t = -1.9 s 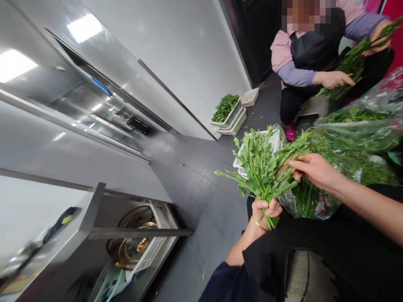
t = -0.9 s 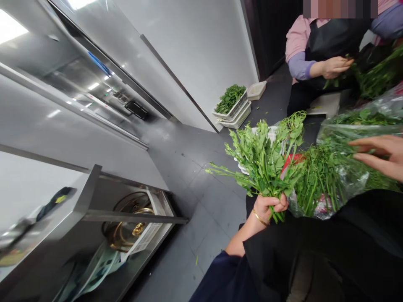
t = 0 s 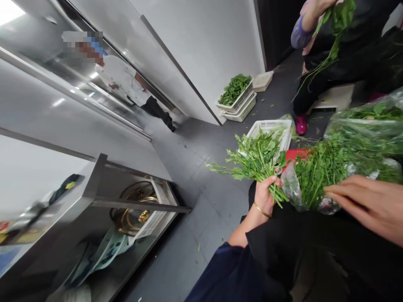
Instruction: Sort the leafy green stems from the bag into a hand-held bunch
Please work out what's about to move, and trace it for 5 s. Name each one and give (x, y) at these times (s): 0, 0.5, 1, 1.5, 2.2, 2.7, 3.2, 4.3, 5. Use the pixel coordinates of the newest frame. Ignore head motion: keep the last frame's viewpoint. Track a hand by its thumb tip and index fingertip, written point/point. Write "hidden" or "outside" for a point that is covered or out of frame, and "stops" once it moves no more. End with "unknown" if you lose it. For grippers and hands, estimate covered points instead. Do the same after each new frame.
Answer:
bunch of leafy green stems: (258, 164) (264, 160) (265, 160) (258, 159) (264, 162) (272, 163) (271, 157) (272, 161) (280, 163)
left hand: (278, 178)/(275, 179) (289, 183)/(287, 191) (274, 189)/(277, 184) (273, 190)/(278, 182) (272, 195)/(273, 197) (283, 198)/(283, 197) (283, 193)/(281, 190) (285, 200)/(284, 196) (290, 201)/(294, 193)

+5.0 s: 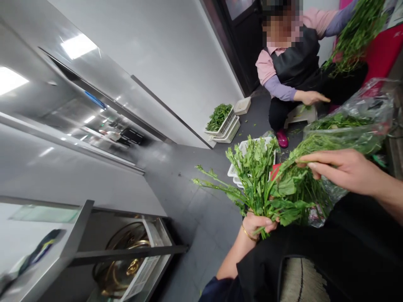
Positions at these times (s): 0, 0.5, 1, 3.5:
bunch of leafy green stems: (257, 185) (242, 185) (244, 186) (236, 183)
left hand: (269, 223)/(275, 212) (254, 218)/(263, 207) (254, 227)/(262, 206) (255, 218)/(262, 202)
right hand: (312, 169)/(299, 164) (335, 169)/(322, 165) (303, 185)/(324, 182) (295, 182)/(285, 178)

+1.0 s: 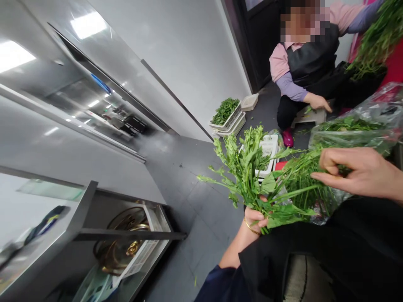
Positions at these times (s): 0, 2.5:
bunch of leafy green stems: (251, 178) (243, 174)
left hand: (258, 217)/(267, 198) (260, 208)/(267, 194)
right hand: (318, 176)/(340, 174) (309, 174)/(298, 170)

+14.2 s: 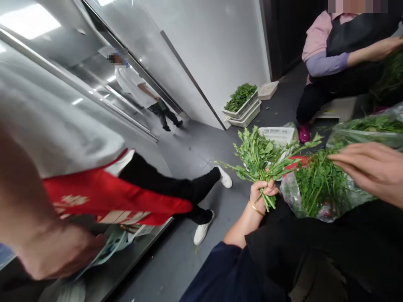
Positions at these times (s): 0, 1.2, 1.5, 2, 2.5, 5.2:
bunch of leafy green stems: (259, 161) (271, 163) (265, 174) (257, 165) (260, 164) (273, 159)
long thin green stem: hidden hidden (319, 180) (330, 208) (321, 199) (311, 191)
left hand: (268, 182)/(271, 176) (287, 197)/(287, 198) (281, 195)/(281, 195) (275, 192)/(273, 191) (275, 195)/(272, 193) (290, 188)/(284, 188)
right hand: (333, 166)/(324, 160) (303, 168)/(300, 170) (318, 175)/(316, 181) (343, 204)/(337, 210) (325, 204)/(333, 213) (311, 194)/(320, 195)

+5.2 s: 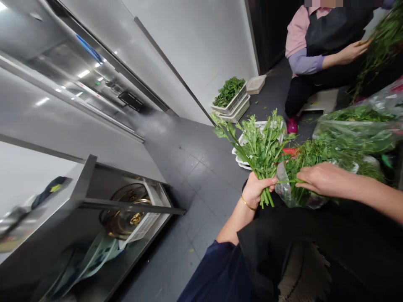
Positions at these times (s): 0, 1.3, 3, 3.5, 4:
bunch of leafy green stems: (261, 153) (277, 154) (245, 157) (256, 156) (257, 158)
leafy green stem: hidden hidden (323, 180) (302, 195) (351, 165)
left hand: (279, 180)/(274, 181) (284, 188)/(286, 186) (265, 170)/(266, 171) (278, 174)/(278, 176) (279, 175)/(281, 179)
right hand: (299, 185)/(307, 185) (332, 159)/(331, 148) (322, 176)/(326, 178) (284, 187)/(289, 188) (353, 147)/(351, 155)

